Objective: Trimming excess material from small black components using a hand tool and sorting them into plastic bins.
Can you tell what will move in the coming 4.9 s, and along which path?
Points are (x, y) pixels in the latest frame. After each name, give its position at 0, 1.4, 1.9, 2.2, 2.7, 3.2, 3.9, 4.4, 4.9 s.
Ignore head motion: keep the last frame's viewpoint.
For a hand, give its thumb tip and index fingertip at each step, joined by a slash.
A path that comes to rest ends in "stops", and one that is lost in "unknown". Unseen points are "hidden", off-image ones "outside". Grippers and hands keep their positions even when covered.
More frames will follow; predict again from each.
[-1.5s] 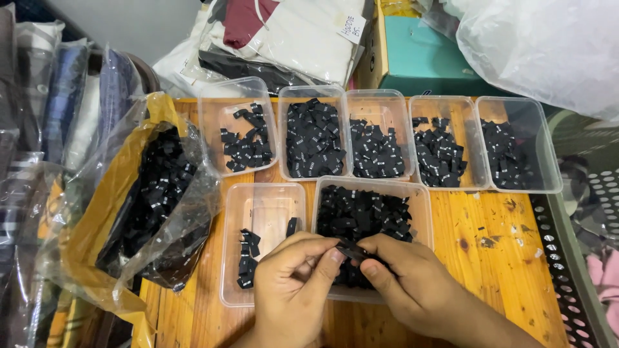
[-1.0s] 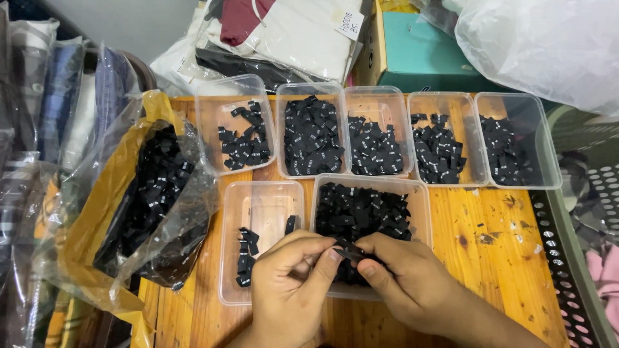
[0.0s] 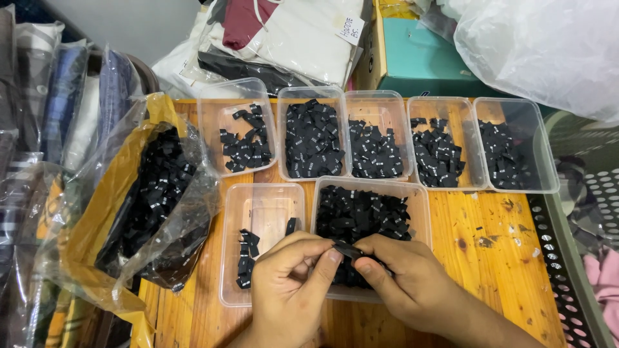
small metal thread snips: (354, 252) (354, 253) (382, 238) (394, 249) (394, 227) (392, 224) (351, 151) (353, 246) (351, 247)
small black fabric label: (337, 246) (336, 247) (347, 249) (363, 261) (362, 249) (360, 248) hidden hidden hidden
left hand: (337, 252)/(340, 250) (338, 253)/(343, 254) (350, 259)/(342, 231) (359, 263)/(361, 255) (362, 266)/(356, 239) (359, 268)/(355, 241) (277, 240)/(263, 231) (280, 237)/(268, 223) (280, 238)/(269, 227)
right hand: (360, 263)/(351, 264) (359, 264)/(349, 260) (381, 247)/(361, 239) (369, 258)/(365, 257) (373, 241)/(380, 253) (373, 236)/(375, 245) (341, 155)/(341, 133) (350, 253)/(342, 236) (356, 261)/(354, 241)

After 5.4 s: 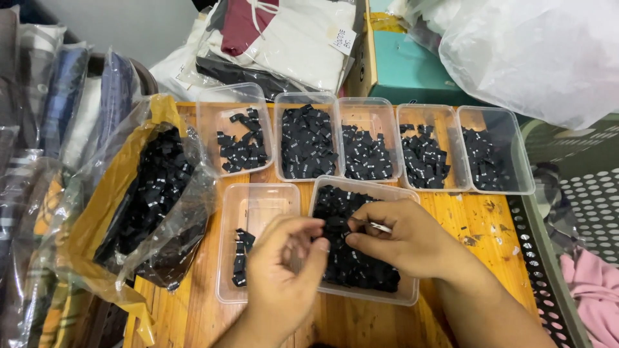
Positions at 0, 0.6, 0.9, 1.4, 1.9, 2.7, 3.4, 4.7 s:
small metal thread snips: (373, 226) (373, 232) (382, 245) (353, 253) (378, 253) (342, 248) stops
small black fabric label: (337, 229) (334, 234) (340, 247) (324, 256) (342, 260) (323, 243) stops
left hand: (324, 243)/(321, 223) (325, 243)/(325, 242) (334, 251)/(332, 249) (318, 252)/(319, 259) (335, 260)/(337, 252) (317, 246)/(320, 245) stops
right hand: (348, 239)/(350, 240) (353, 238)/(348, 228) (365, 254)/(355, 240) (362, 259)/(346, 252) (350, 263)/(351, 256) (351, 256)/(334, 256) (345, 262)/(333, 255) (345, 259)/(335, 257)

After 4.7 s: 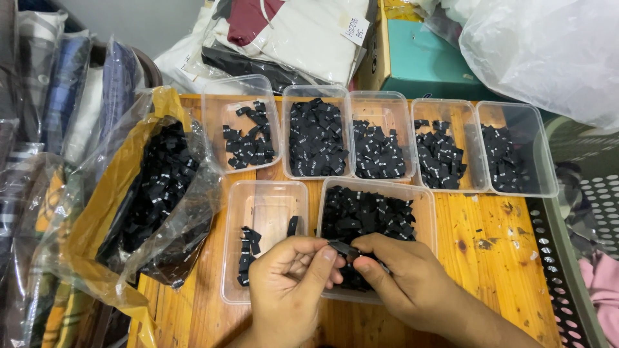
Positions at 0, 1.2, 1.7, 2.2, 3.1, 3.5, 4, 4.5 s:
small metal thread snips: (352, 252) (354, 252) (355, 252) (362, 245) (389, 243) (421, 264) (399, 248) (408, 229)
small black fabric label: (333, 245) (336, 247) (337, 246) (345, 238) (355, 258) (349, 251) (358, 258) (358, 250)
left hand: (330, 251)/(333, 249) (334, 254)/(335, 251) (334, 253)/(336, 252) (333, 251)/(338, 237) (355, 264)/(338, 251) (350, 256)/(338, 242) (358, 265)/(344, 249) (347, 262)/(349, 254)
right hand: (360, 263)/(349, 259) (361, 262)/(350, 258) (361, 261)/(352, 261) (373, 250)/(354, 258) (366, 258)/(353, 256) (387, 275)/(396, 282) (368, 258)/(361, 252) (377, 238)/(374, 243)

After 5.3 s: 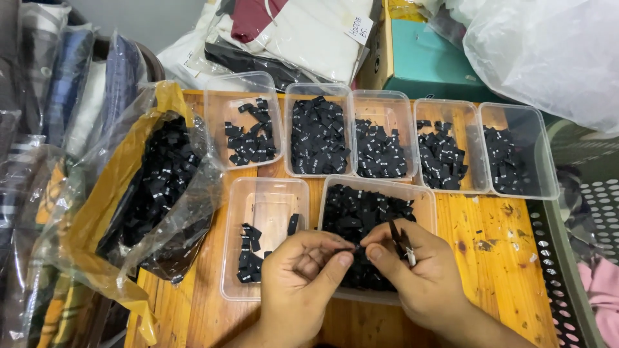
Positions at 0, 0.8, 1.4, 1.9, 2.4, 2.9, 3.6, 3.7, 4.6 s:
small metal thread snips: (403, 244) (397, 245) (396, 246) (362, 242) (355, 251) (354, 253) (353, 254) (353, 254) (361, 249)
small black fabric label: (358, 250) (354, 250) (354, 253) (339, 243) (335, 244) (335, 245) (334, 246) (334, 246) (340, 245)
left hand: (347, 256)/(341, 249) (353, 261)/(350, 241) (356, 263)/(352, 238) (333, 249)/(334, 243) (331, 251)/(332, 243) (331, 253)/(332, 245) (331, 253)/(332, 248) (332, 253)/(331, 247) (332, 252)/(336, 248)
right hand: (371, 246)/(366, 245) (367, 251)/(365, 247) (365, 252)/(366, 257) (375, 251)/(357, 249) (357, 266)/(344, 258) (357, 265)/(345, 261) (356, 268)/(346, 262) (357, 267)/(347, 262) (367, 261)/(356, 256)

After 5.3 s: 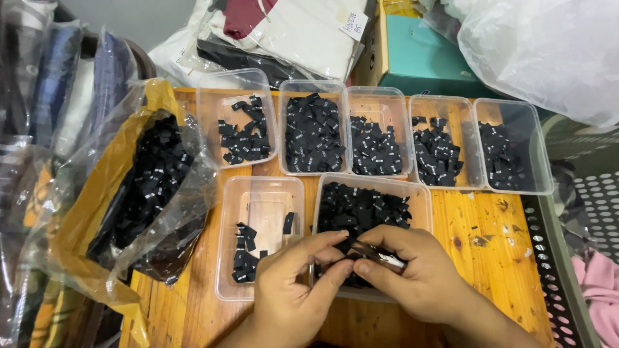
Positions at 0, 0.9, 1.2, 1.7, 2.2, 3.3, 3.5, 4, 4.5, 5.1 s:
small metal thread snips: (378, 256) (478, 158) (439, 197) (383, 232) (400, 252) (409, 255) (410, 248) (372, 242) (358, 241) (343, 249)
small black fabric label: hidden hidden hidden hidden (371, 222) (356, 262) (358, 259) (338, 248) (330, 242) (322, 243)
left hand: (350, 261)/(342, 234) (312, 245)/(313, 236) (305, 244)/(305, 235) (309, 247)/(308, 237) (331, 257)/(332, 242) (351, 274)/(341, 243) (351, 275)/(343, 245) (336, 259)/(333, 249) (324, 252)/(323, 239) (319, 249)/(318, 245)
right hand: (358, 266)/(355, 254) (471, 159)/(471, 152) (421, 197)/(411, 186) (420, 216)/(374, 203) (388, 223)/(398, 239) (364, 258)/(359, 254) (366, 254)/(363, 254) (380, 254)/(354, 240) (372, 251)/(351, 248) (353, 264)/(340, 259)

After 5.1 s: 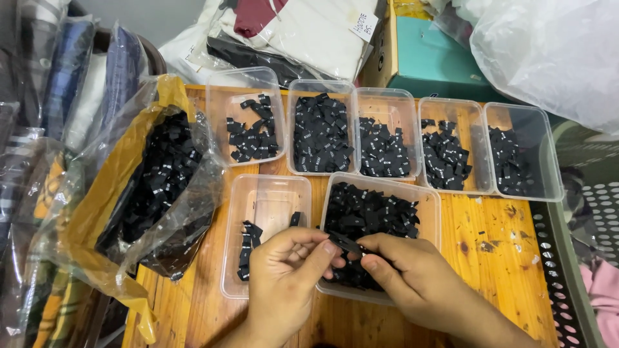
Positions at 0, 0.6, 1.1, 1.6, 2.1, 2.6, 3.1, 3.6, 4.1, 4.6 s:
small metal thread snips: (355, 246) (355, 251) (354, 252) (353, 251) (352, 251) (361, 245) (372, 220) (377, 227) (399, 252) (389, 257)
small black fabric label: (335, 240) (334, 243) (333, 243) (333, 244) (332, 244) (338, 241) (346, 247) (348, 251) (364, 235) (360, 250)
left hand: (332, 245)/(330, 242) (333, 248)/(334, 245) (331, 248)/(331, 243) (331, 249)/(332, 244) (331, 249)/(330, 245) (333, 247)/(335, 241) (341, 254)/(340, 249) (327, 256)/(348, 247) (342, 270)/(366, 242) (359, 265)/(357, 240)
right hand: (366, 261)/(352, 256) (364, 264)/(347, 259) (363, 267)/(346, 256) (361, 267)/(345, 256) (361, 267)/(347, 254) (371, 263)/(358, 244) (388, 234)/(363, 231) (392, 236)/(364, 234) (380, 262)/(375, 255) (367, 266)/(366, 263)

